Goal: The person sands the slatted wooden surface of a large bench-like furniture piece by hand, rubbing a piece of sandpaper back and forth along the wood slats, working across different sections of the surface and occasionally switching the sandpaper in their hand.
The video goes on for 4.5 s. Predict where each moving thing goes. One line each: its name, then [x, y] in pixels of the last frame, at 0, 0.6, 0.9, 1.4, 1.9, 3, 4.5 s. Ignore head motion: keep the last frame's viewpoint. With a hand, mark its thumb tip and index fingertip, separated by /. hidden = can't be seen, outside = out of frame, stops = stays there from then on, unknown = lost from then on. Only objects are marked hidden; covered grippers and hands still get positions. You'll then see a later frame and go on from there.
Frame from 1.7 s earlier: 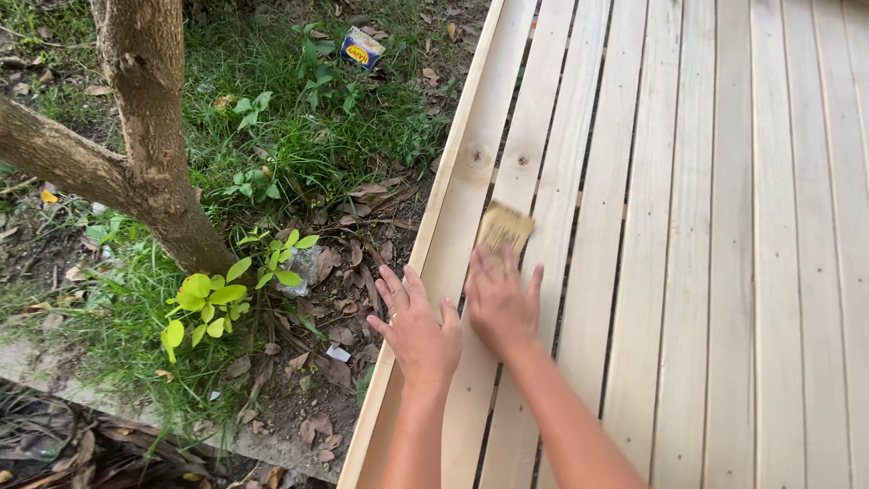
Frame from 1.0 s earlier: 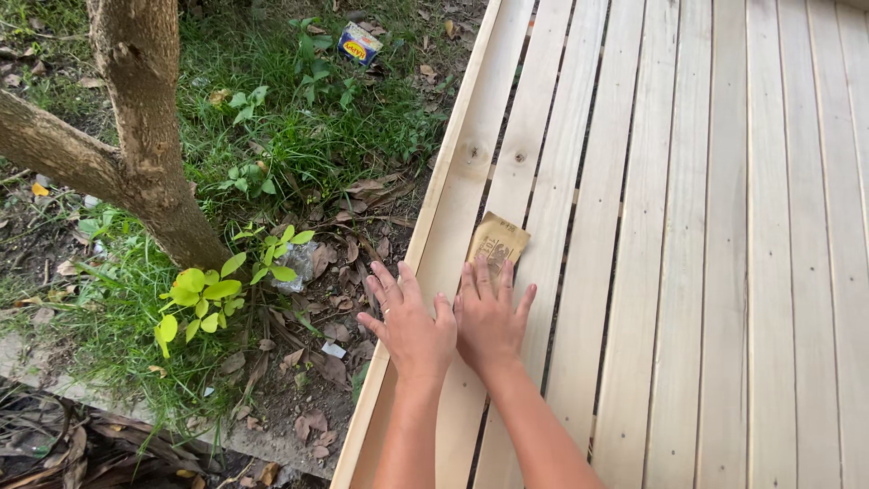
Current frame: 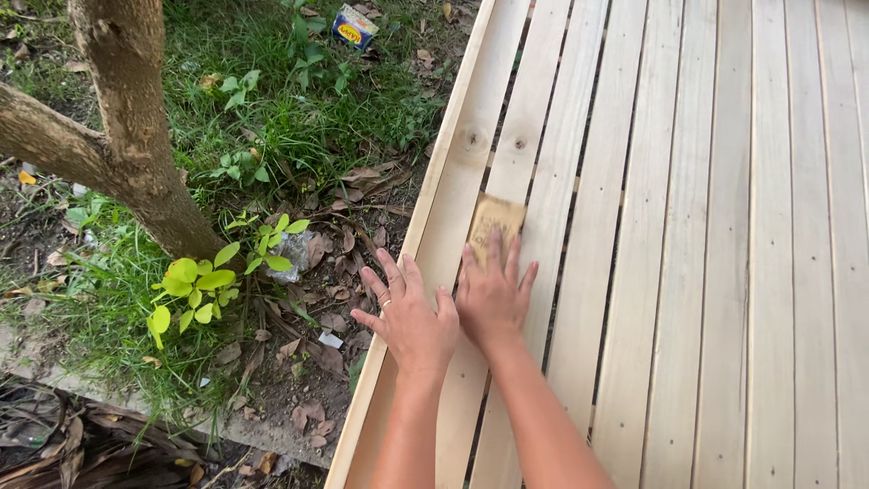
tan and black sandpaper: [494, 230] [517, 270] [527, 188] [520, 196] [488, 325] [529, 163] [456, 305]
left hand: [441, 292]/[401, 256] [438, 290]/[399, 257] [433, 287]/[395, 254] [428, 283]/[391, 251] [425, 287]/[388, 255] [433, 288]/[399, 254] [379, 271]/[351, 247]
right hand: [464, 268]/[469, 239] [480, 293]/[493, 260] [478, 212]/[490, 179] [477, 227]/[493, 188] [456, 381]/[454, 334] [490, 195]/[501, 161] [411, 375]/[409, 322]

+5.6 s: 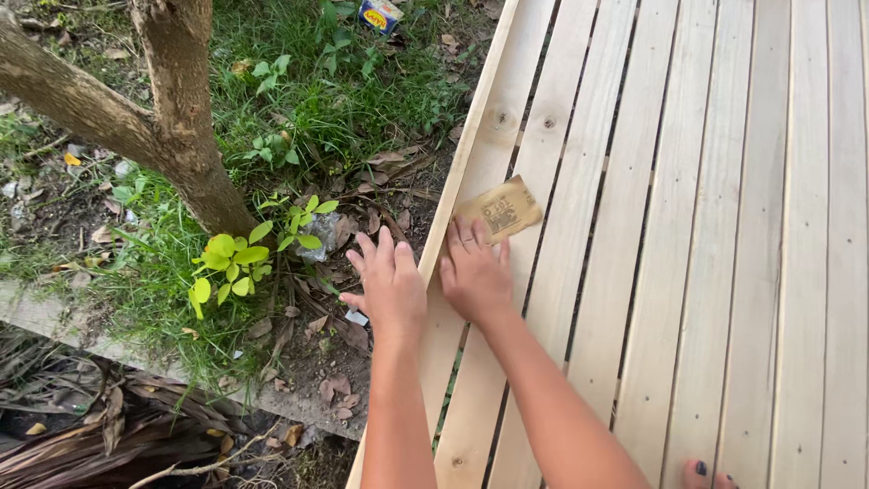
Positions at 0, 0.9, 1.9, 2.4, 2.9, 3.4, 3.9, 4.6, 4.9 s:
tan and black sandpaper: [498, 213] [511, 173] [519, 146] [522, 129] [527, 115] [528, 113] [517, 115] [492, 229] [512, 140]
left hand: [404, 247]/[384, 228] [403, 247]/[386, 226] [434, 252]/[412, 227] [452, 257]/[418, 215] [454, 263]/[421, 224] [454, 262]/[425, 225] [459, 267]/[432, 229] [439, 264]/[408, 238] [442, 261]/[411, 233]
right hand: [445, 267]/[454, 228] [459, 218]/[468, 183] [465, 191]/[475, 152] [475, 170]/[479, 132] [482, 158]/[505, 113] [497, 140]/[493, 125] [491, 151]/[480, 132] [458, 278]/[459, 246] [480, 179]/[473, 157]

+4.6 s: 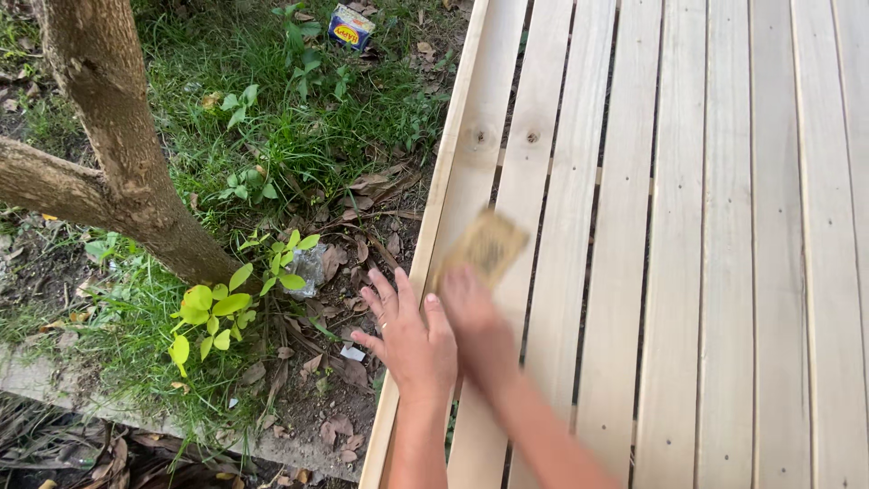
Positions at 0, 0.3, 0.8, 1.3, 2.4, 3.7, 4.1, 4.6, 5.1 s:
tan and black sandpaper: [483, 253] [497, 153] [497, 193] [490, 302] [508, 146] [529, 152] [516, 338] [544, 192] [542, 334]
left hand: [429, 299]/[395, 272] [432, 295]/[397, 266] [429, 295]/[396, 264] [441, 302]/[416, 266] [428, 305]/[402, 262] [441, 306]/[409, 257] [442, 309]/[414, 255] [440, 305]/[410, 251] [534, 322]/[535, 298]
right hand: [452, 309]/[450, 275] [468, 198]/[459, 175] [471, 239]/[465, 210] [480, 363]/[462, 334] [487, 187]/[470, 163] [508, 193]/[491, 174] [506, 408]/[481, 368] [520, 240]/[509, 211] [580, 344]/[564, 324]

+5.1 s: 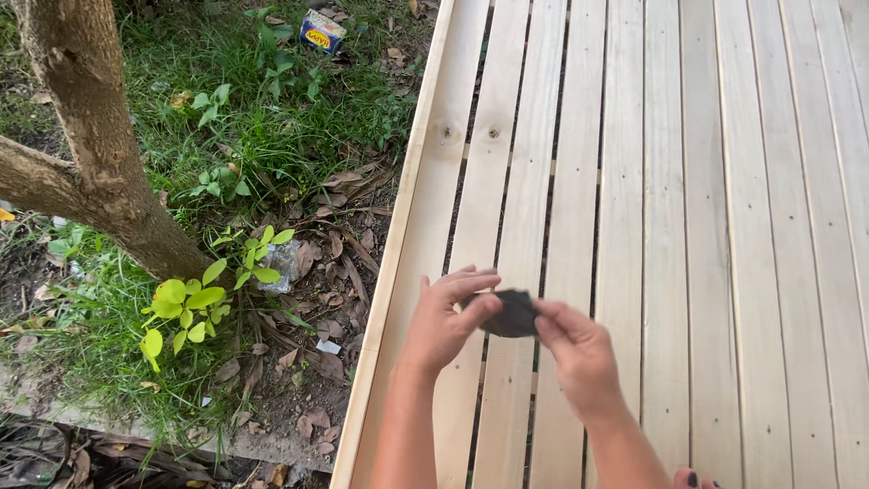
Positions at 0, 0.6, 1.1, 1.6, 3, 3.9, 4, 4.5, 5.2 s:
tan and black sandpaper: [506, 312] [428, 261] [434, 218] [435, 220] [423, 226] [429, 208] [428, 227] [431, 211] [425, 223]
left hand: [498, 300]/[499, 279] [432, 282]/[420, 277] [428, 240]/[421, 234] [429, 250]/[432, 232] [414, 257]/[422, 235] [416, 248]/[428, 230] stops
right hand: [541, 321]/[527, 303] [481, 286]/[498, 249] [473, 288]/[491, 249] [470, 288]/[487, 249] [464, 289]/[484, 249] stops

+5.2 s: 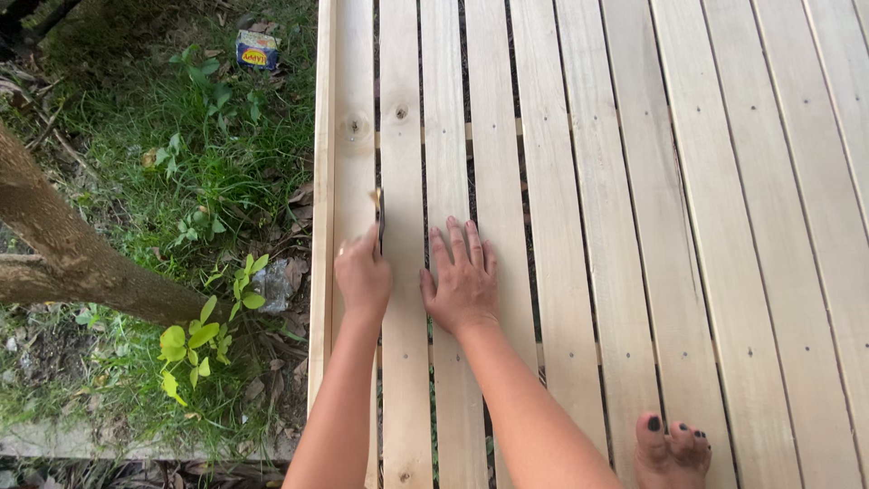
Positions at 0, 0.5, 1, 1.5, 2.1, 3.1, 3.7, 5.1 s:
tan and black sandpaper: [379, 216] [378, 242] [377, 236] [380, 276] [382, 273] [385, 267] [385, 168] [377, 125]
left hand: [374, 243]/[379, 223] [371, 270]/[377, 250] [372, 267]/[377, 246] [373, 297]/[379, 276] [372, 293]/[381, 269] [376, 291]/[382, 270] [376, 209]/[382, 192] [372, 157]/[379, 141]

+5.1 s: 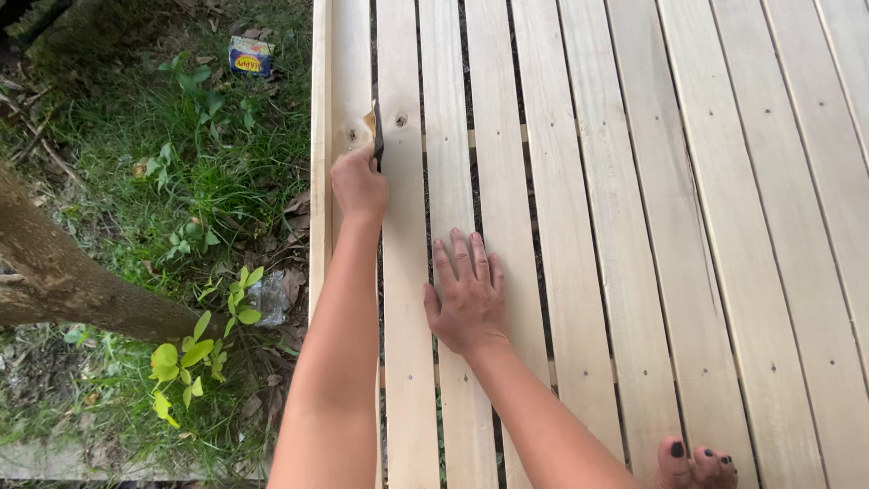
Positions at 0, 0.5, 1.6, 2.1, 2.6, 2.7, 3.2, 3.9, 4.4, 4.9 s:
tan and black sandpaper: [375, 132] [380, 311] [468, 320] [701, 305] outside outside outside outside outside outside
left hand: [370, 165]/[378, 148] [365, 343]/[364, 311] [468, 349]/[455, 309] [686, 299]/[672, 270] outside outside outside outside outside outside
right hand: [430, 288]/[441, 241] [431, 285]/[440, 239] [520, 309]/[527, 266] [743, 332]/[700, 309] outside outside outside outside outside outside

